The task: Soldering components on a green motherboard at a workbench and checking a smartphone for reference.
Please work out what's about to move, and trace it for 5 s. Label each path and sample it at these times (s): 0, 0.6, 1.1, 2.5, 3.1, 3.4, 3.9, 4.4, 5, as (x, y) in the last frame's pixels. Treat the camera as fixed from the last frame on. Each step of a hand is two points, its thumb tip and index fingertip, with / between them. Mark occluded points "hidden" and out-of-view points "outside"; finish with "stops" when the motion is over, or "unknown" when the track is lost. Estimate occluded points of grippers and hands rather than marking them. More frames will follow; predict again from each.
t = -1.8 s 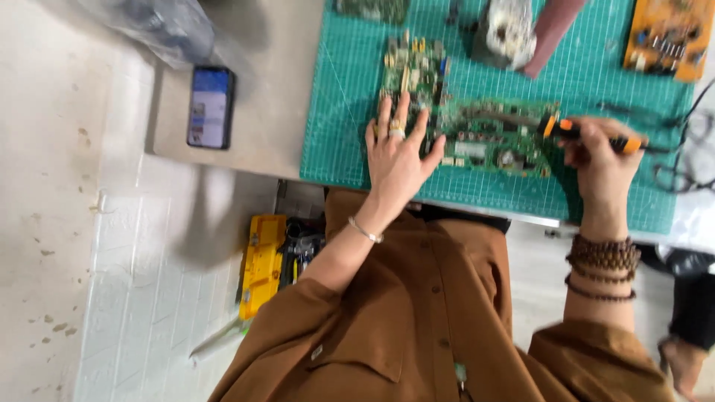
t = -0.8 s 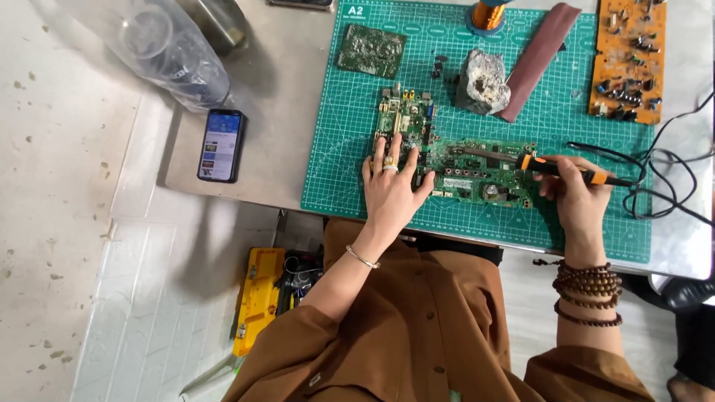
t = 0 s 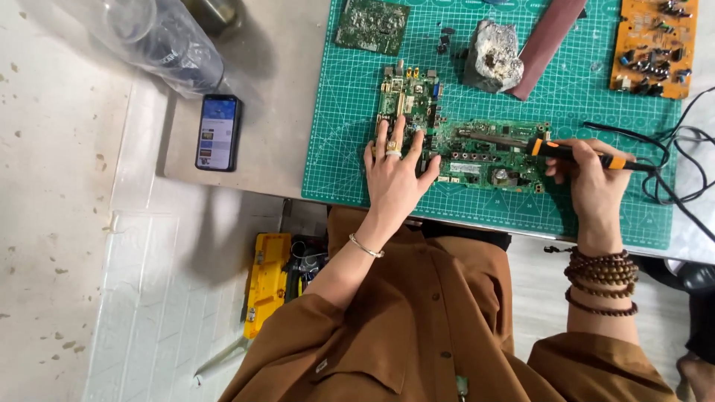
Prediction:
black and orange soldering iron: (549, 150) (553, 150) (555, 151) (567, 111) (561, 109) stops
smartphone with lit screen: (218, 132) (218, 132) (218, 132) (300, 142) (438, 145) (450, 161) (459, 161) stops
left hand: (437, 159)/(422, 134) (438, 160)/(422, 132) (431, 158)/(418, 133) (323, 168)/(272, 126) (444, 202)/(396, 129) (424, 203)/(413, 146) (343, 156)/(335, 132) (343, 156)/(346, 147) (344, 157)/(350, 149)
right hand: (579, 143)/(558, 146) (581, 143)/(560, 148) (583, 140)/(565, 148) (600, 122)/(560, 126) (439, 187)/(465, 118) (445, 199)/(483, 129) (466, 188)/(478, 142) (453, 193)/(462, 153) (453, 193)/(463, 154)

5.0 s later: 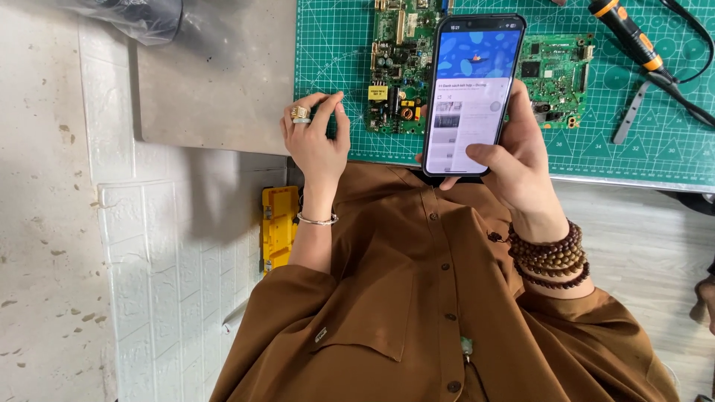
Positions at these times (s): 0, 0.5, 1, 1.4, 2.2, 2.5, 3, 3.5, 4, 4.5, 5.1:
smartphone with lit screen: (473, 96) (474, 98) (476, 101) (479, 101) (487, 97) (487, 97) (496, 106) (489, 110) (410, 133) (335, 112) (214, 90)
left hand: (336, 103)/(343, 93) (336, 101)/(343, 93) (336, 101)/(343, 91) (336, 102)/(343, 93) (339, 102)/(344, 92) (338, 101)/(345, 91) (339, 101)/(346, 91) (342, 103)/(347, 92) (401, 190)/(361, 106) (368, 144)/(303, 83) (244, 110)/(184, 83)
right hand: (467, 143)/(481, 91) (467, 156)/(482, 99) (469, 156)/(482, 96) (469, 158)/(485, 99) (480, 164)/(497, 94) (478, 157)/(493, 91) (474, 150)/(500, 87) (467, 153)/(493, 95) (424, 191)/(431, 120) (479, 145)/(472, 112) (615, 52)/(669, 9)

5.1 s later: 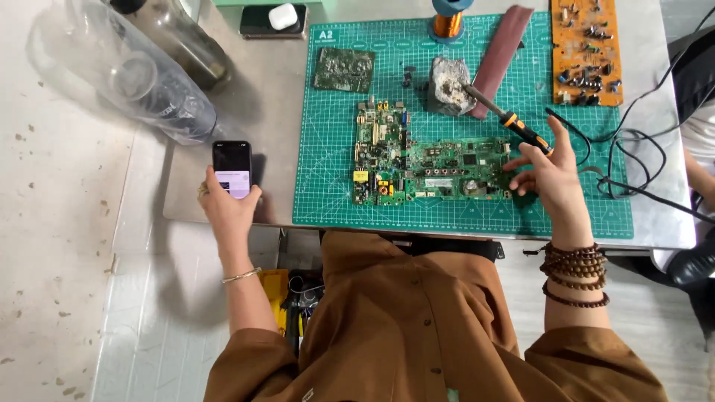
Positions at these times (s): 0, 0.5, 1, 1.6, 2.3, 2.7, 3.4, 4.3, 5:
black and orange soldering iron: (516, 125) (519, 120) (536, 114) (540, 124) (574, 90) (529, 111) (531, 118) (513, 119) (541, 104)
left hand: (255, 187)/(209, 167) (246, 181)/(202, 162) (399, 200)/(394, 177) (401, 200)/(403, 184) (405, 200)/(401, 175) (412, 200)/(407, 172) (414, 197)/(411, 167) (413, 194)/(411, 165) (415, 195)/(404, 163)
right hand: (526, 142)/(554, 116) (529, 134)/(527, 128) (559, 110)/(556, 114) (565, 112)/(578, 100) (597, 75)/(587, 97) (552, 94)/(543, 105) (557, 94)/(562, 99) (534, 100)/(535, 113) (569, 88)/(578, 94)

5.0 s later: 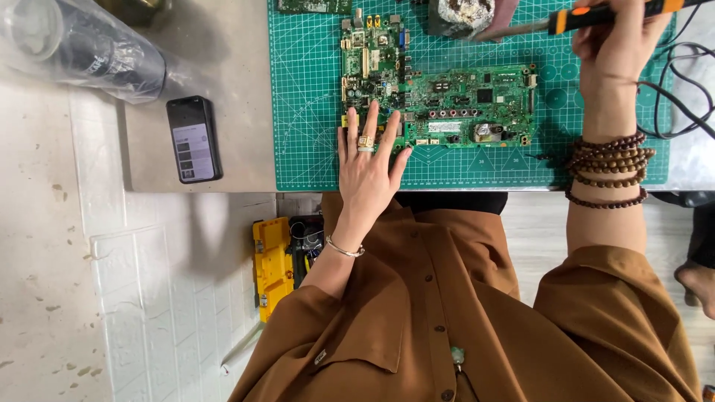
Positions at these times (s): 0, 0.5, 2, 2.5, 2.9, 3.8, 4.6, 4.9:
black and orange soldering iron: (575, 18) (607, 3) outside outside outside outside outside outside
silvery gray rock-like lump: (461, 15) (461, 15) (461, 15) (461, 15) outside (443, 37) stops
left hand: (411, 150)/(396, 112) (411, 148)/(396, 111) (411, 146)/(397, 110) (422, 110)/(402, 72) (489, 27)/outside (386, 73)/(367, 17) (358, 149)/(326, 113) (387, 114)/(380, 76)
right hand: outside outside/(657, 4) outside outside outside outside outside outside

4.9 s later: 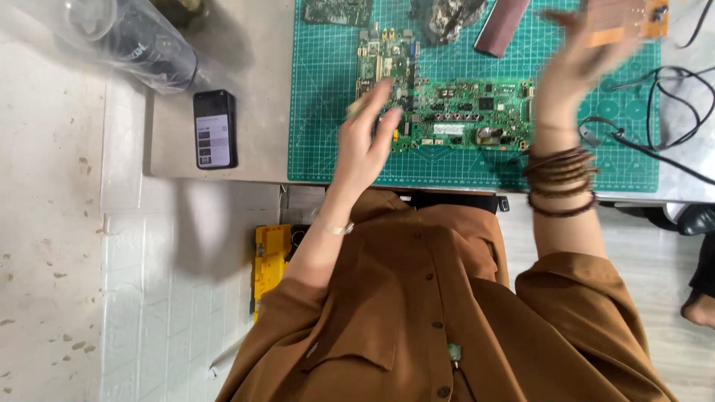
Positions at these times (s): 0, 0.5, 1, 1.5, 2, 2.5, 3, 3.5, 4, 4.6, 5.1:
black and orange soldering iron: (523, 13) (459, 25) (470, 60) (466, 89) (485, 78) (468, 101) (462, 61) (483, 143) (484, 52) outside (545, 5)
left hand: (399, 114)/(394, 82) (460, 60)/(474, 46) (466, 90)/(472, 68) (454, 118)/(460, 83) (475, 115)/(480, 77) (476, 132)/(482, 92) (495, 116)/(502, 73) (498, 149)/(505, 101) (481, 126)/(488, 76) (357, 127)/(357, 106) (365, 128)/(359, 103)
right hand: (587, 18)/(629, 1) (443, 100)/(479, 29) (474, 108)/(502, 55) (452, 154)/(487, 72) (474, 146)/(498, 65) (466, 154)/(487, 77) (458, 107)/(478, 61) (487, 162)/(500, 102) (477, 92)/(500, 32) outside (567, 18)/outside

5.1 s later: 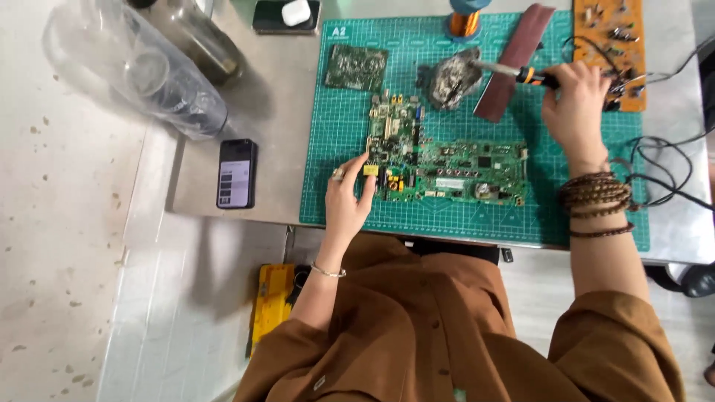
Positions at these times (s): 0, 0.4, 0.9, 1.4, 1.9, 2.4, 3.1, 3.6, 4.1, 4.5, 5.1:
left hand: (372, 176)/(368, 153) (373, 176)/(368, 153) (373, 176)/(368, 154) (373, 175)/(372, 158) (375, 176)/(372, 160) (375, 176)/(373, 160) (376, 178)/(378, 170) (371, 173)/(373, 162) stops
right hand: (555, 89)/(544, 72) (538, 96)/(551, 60) (536, 95)/(550, 62) (536, 96)/(547, 68) (536, 95)/(548, 64) (537, 92)/(549, 64) (526, 87)/(545, 59) (532, 90)/(547, 64) stops

